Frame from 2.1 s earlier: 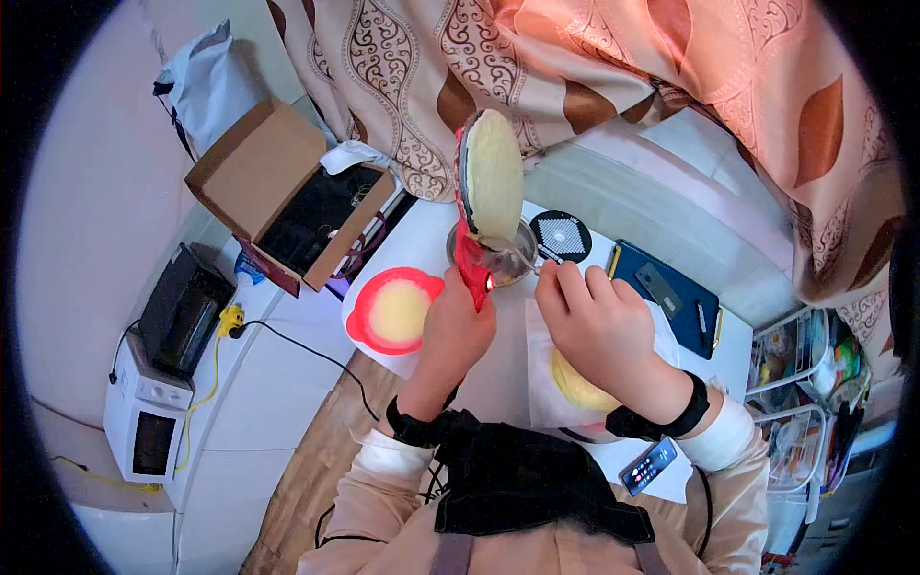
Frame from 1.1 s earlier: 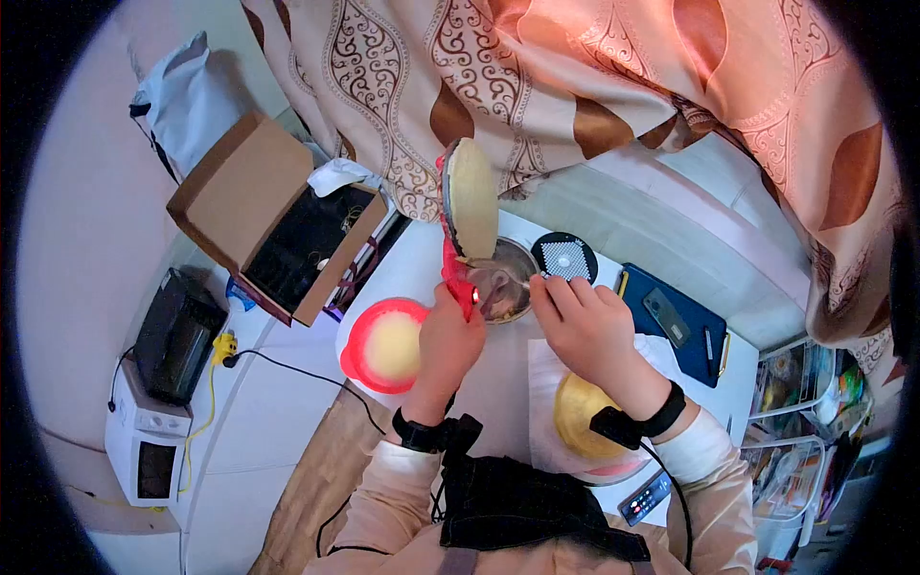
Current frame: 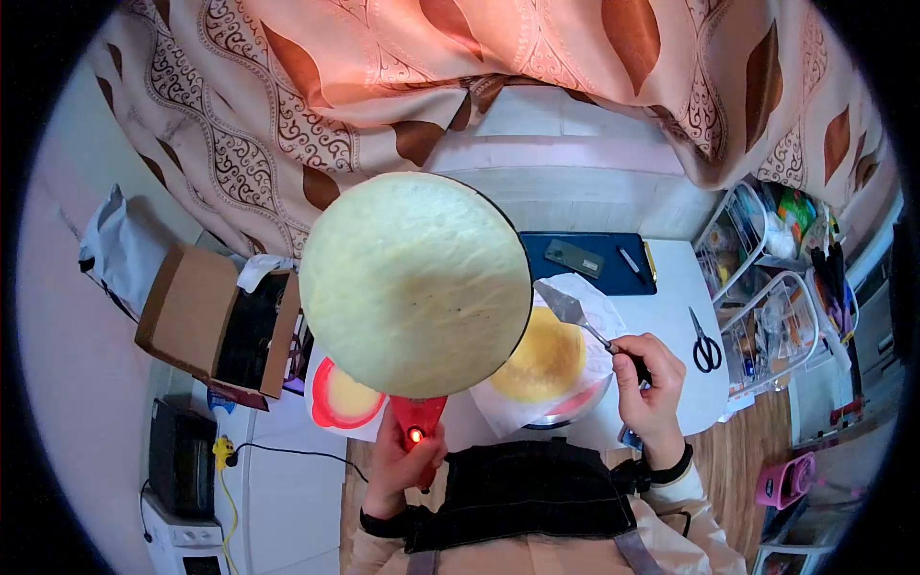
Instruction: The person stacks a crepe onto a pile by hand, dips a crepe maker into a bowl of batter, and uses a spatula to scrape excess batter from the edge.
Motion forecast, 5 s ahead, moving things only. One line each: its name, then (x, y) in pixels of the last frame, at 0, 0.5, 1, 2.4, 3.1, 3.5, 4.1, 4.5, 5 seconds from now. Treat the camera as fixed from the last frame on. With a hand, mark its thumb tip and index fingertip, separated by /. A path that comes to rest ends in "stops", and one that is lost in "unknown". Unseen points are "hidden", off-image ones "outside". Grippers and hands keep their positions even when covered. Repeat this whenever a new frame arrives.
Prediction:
red electric crepe maker: (415, 298) (422, 287) (472, 242) (451, 293) (497, 311) (503, 323) (483, 327) (453, 332) (396, 402)
metal spatula with black handle: (592, 331) (585, 351) (549, 357) (605, 343) (594, 354) (635, 366) (664, 381) (660, 374) (659, 373)
thin pale yellow crepe: (414, 283) (421, 273) (474, 224) (453, 280) (523, 308) (520, 346) (487, 309) (452, 318) (394, 392)
left hand: (434, 434)/(421, 389) (435, 427)/(421, 381) (476, 389)/(458, 345) (456, 409)/(436, 382) (457, 400)/(437, 364) (460, 406)/(444, 372) (488, 431)/(477, 397) (460, 427)/(450, 394) (421, 471)/(407, 457)
right hand: (616, 351)/(618, 344) (614, 370)/(614, 360) (578, 370)/(581, 356) (622, 355)/(624, 345) (617, 362)/(624, 347) (648, 378)/(656, 364) (675, 394)/(680, 383) (667, 390)/(672, 378) (665, 394)/(663, 387)

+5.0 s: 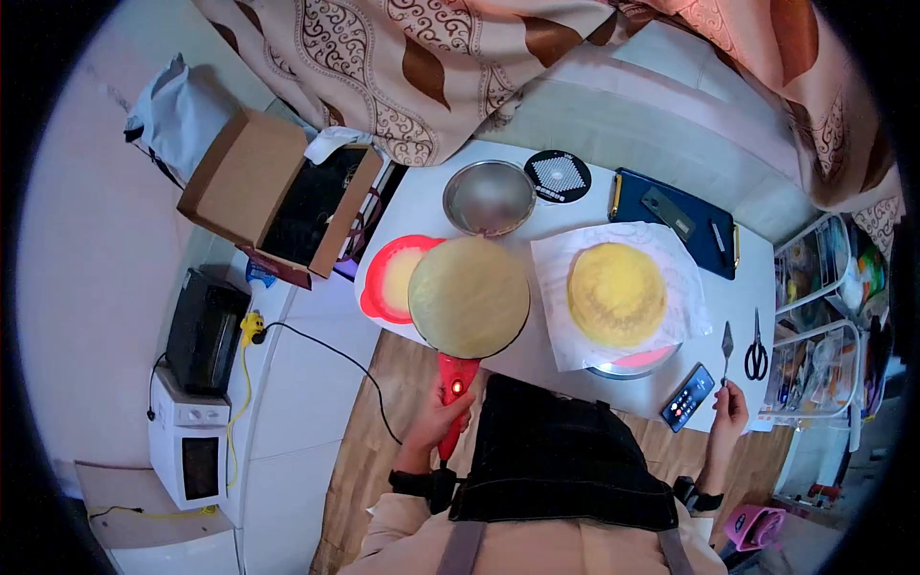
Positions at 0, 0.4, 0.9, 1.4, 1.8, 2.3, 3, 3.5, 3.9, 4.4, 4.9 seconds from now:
red electric crepe maker: (467, 308) (469, 320) (490, 310) (491, 307) (492, 307) (491, 307) (491, 307) (462, 306) (456, 259) (555, 244) (589, 225)
metal spatula with black handle: (726, 362) (737, 355) (713, 442) (664, 483) (666, 441) (663, 438) (660, 433) (689, 428) (696, 360) (731, 331) (756, 284)
thin pale yellow crepe: (469, 296) (472, 310) (495, 302) (496, 298) (496, 299) (496, 299) (497, 299) (465, 297) (456, 244) (557, 231) (592, 213)
left hand: (474, 390)/(463, 371) (461, 389)/(456, 368) (471, 369)/(470, 355) (470, 359)/(470, 348) (470, 357)/(471, 349) (469, 359)/(471, 352) (471, 360)/(473, 349) (437, 358)/(442, 353) (477, 378)/(461, 337) (533, 385)/(536, 331) (562, 368)/(556, 306)
right hand: (725, 385)/(724, 377) (733, 383)/(734, 375) (701, 470)/(707, 464) (648, 500)/(651, 492) (647, 463)/(653, 454) (646, 464)/(653, 455) (644, 457)/(649, 450) (671, 458)/(679, 448) (694, 395)/(699, 380) (739, 361)/(749, 339) (757, 324)/(766, 308)

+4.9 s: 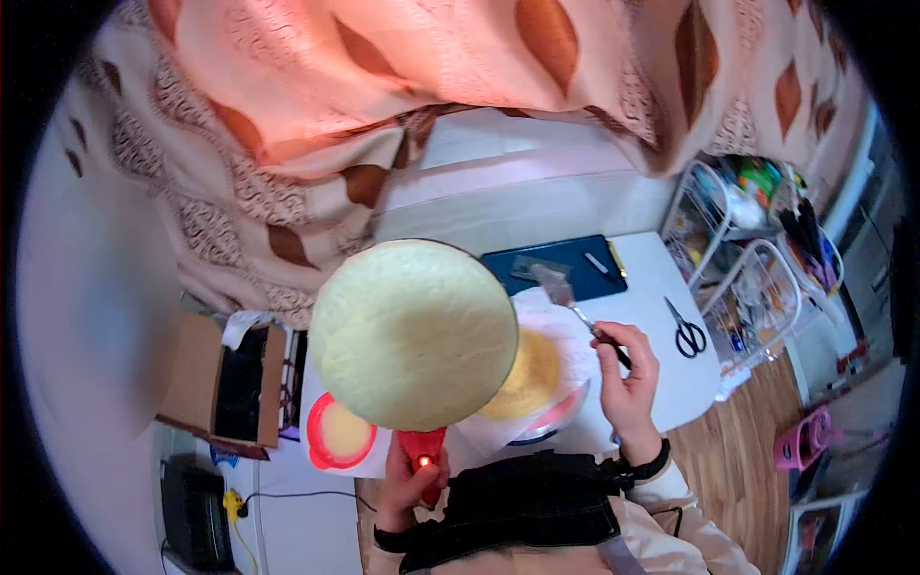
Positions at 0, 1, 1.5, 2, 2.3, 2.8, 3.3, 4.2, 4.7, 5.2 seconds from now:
red electric crepe maker: (415, 345) (418, 327) (418, 323) (418, 323) (411, 322) (413, 324) (425, 340) (473, 356) (456, 345) (376, 372)
metal spatula with black handle: (579, 313) (582, 330) (576, 345) (537, 373) (547, 373) (595, 374) (599, 353) (615, 351) (626, 356) (601, 403)
thin pale yellow crepe: (414, 335) (413, 318) (412, 312) (416, 308) (411, 308) (416, 311) (427, 326) (506, 370) (498, 359) (506, 366)
left hand: (439, 461)/(421, 416) (430, 446)/(419, 400) (435, 444)/(426, 399) (432, 438)/(422, 394) (427, 438)/(420, 395) (433, 430)/(420, 395) (438, 443)/(429, 406) (436, 431)/(422, 409) (430, 414)/(414, 398) (417, 443)/(401, 431)
right hand: (601, 344)/(601, 326) (604, 350)/(603, 336) (608, 362)/(606, 346) (579, 384)/(570, 368) (586, 382)/(579, 365) (627, 385)/(623, 373) (627, 366)/(625, 352) (643, 369)/(640, 355) (646, 376)/(645, 365) (600, 414)/(604, 411)

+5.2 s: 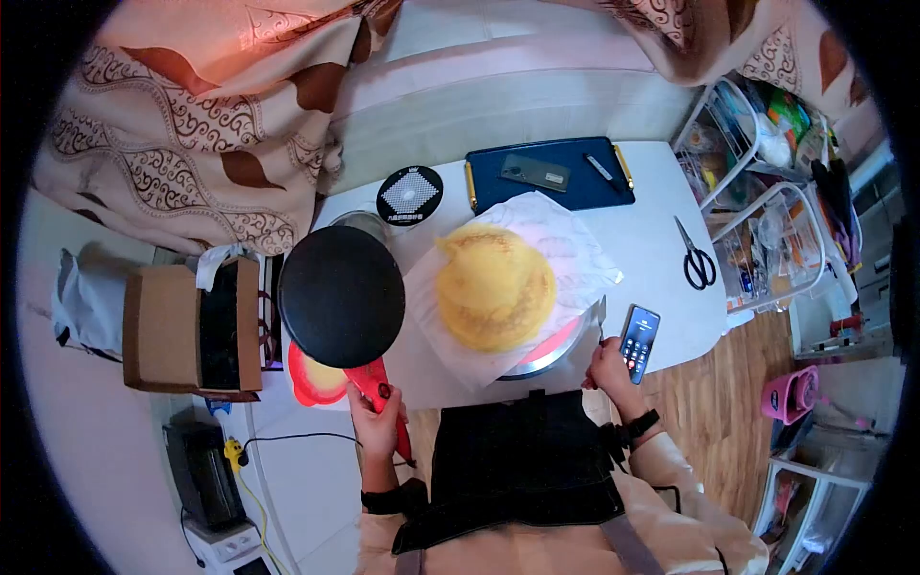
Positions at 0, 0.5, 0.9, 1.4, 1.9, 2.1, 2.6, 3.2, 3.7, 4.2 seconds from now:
red electric crepe maker: (344, 306) (317, 334) (248, 322) (257, 343) (348, 352) (417, 391) (446, 447) (458, 409) (461, 385) (473, 389)
metal spatula with black handle: (601, 331) (589, 351) stops
shallow red batter bowl: (319, 374) (319, 374) (319, 374) (319, 374) (301, 362) (265, 353) (173, 376) (157, 422) (201, 453) (302, 475)
left hand: (395, 386)/(376, 373) (359, 416)/(353, 391) (283, 420)/(290, 373) (299, 390)/(300, 386) (282, 395)/(285, 381) (247, 400)/(249, 381) (184, 445)/(176, 413) (147, 441)/(147, 421) (169, 416)/(182, 407) (252, 435)/(270, 437)
right hand: (599, 343)/(604, 340) (597, 355)/(602, 364) (306, 454)/(295, 422) (305, 448)/(303, 435) (368, 466)/(374, 456) (412, 494)/(418, 478) (440, 522)/(449, 511) (427, 481)/(438, 483) (463, 478)/(451, 472) (474, 483)/(465, 473)

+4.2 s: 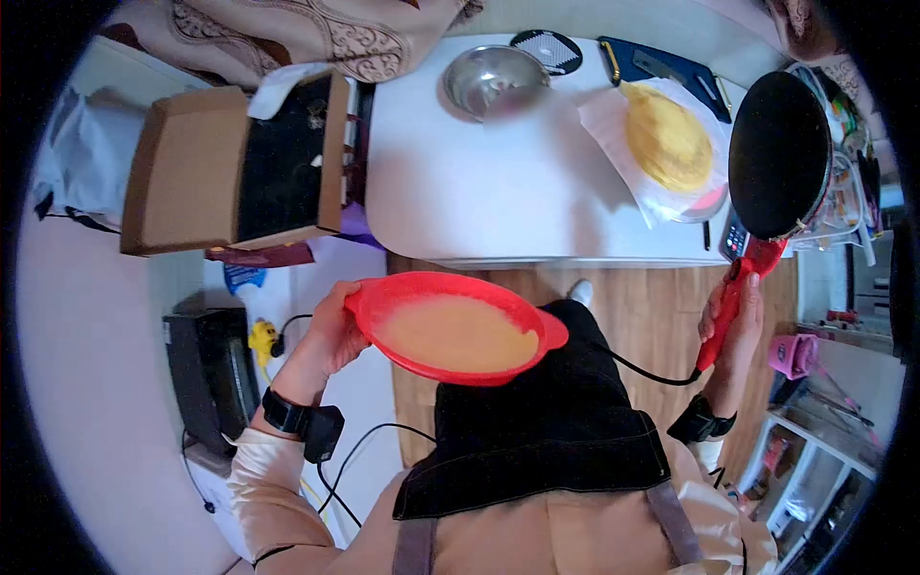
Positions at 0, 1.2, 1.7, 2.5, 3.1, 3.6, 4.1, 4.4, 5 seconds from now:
red electric crepe maker: (779, 170) (821, 156) (836, 179) (856, 214) (819, 189) (775, 147) (744, 154) (718, 153) (565, 168)
shallow red batter bowl: (456, 329) (545, 337) (609, 209) (428, 62) (412, 228) (390, 259) (394, 275) (429, 252) (455, 205)
left hand: (360, 276)/(390, 278) (390, 275)/(437, 256) (350, 208)/(404, 162) (227, 239)/(249, 167) (318, 186)/(343, 183) (318, 208)/(334, 217) (326, 227)/(348, 235) (350, 240)/(370, 231) (413, 248)/(414, 232)
right hand: (755, 271)/(728, 273) (779, 273)/(756, 263) unknown

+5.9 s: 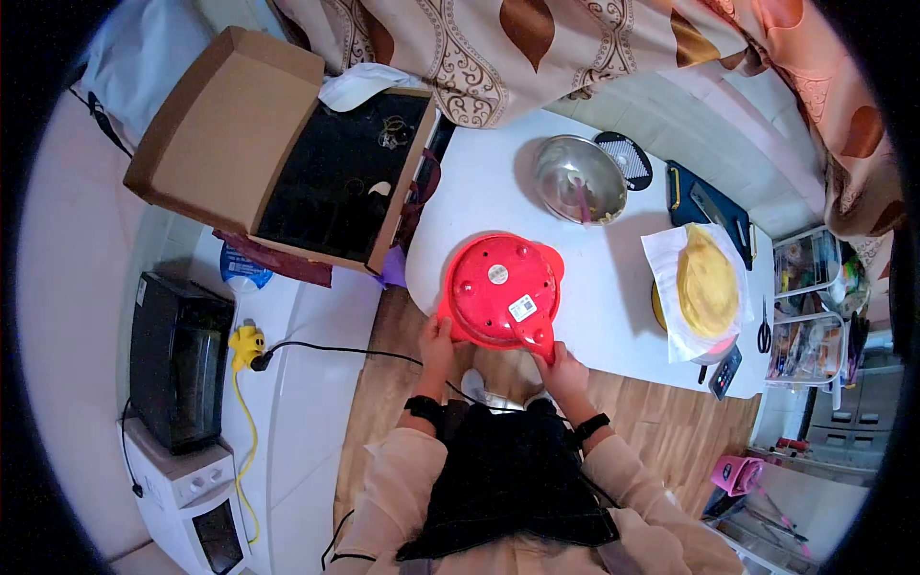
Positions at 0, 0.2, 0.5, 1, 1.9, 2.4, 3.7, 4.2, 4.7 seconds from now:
red electric crepe maker: (505, 292) (503, 293) (503, 291) (503, 292) (503, 291) (551, 257) (677, 249) (652, 229) (397, 317)
shallow red batter bowl: (497, 289) (497, 290) (498, 288) (500, 290) (500, 287) (466, 267) (493, 269) stops
left hand: (447, 312)/(450, 304) (447, 314)/(450, 304) (446, 313)/(450, 305) (447, 313)/(453, 306) (449, 308)/(454, 302) (422, 294)/(431, 292) (656, 387)/(643, 345) (633, 346)/(615, 320) (467, 416)/(444, 405)
right hand: (535, 349)/(553, 343) (535, 351)/(554, 347) (535, 351)/(555, 346) (535, 349)/(557, 345) (540, 349)/(560, 342) (584, 348)/(558, 366) (639, 334)/(597, 351) (705, 371)/(712, 370) (693, 391)/(698, 386)

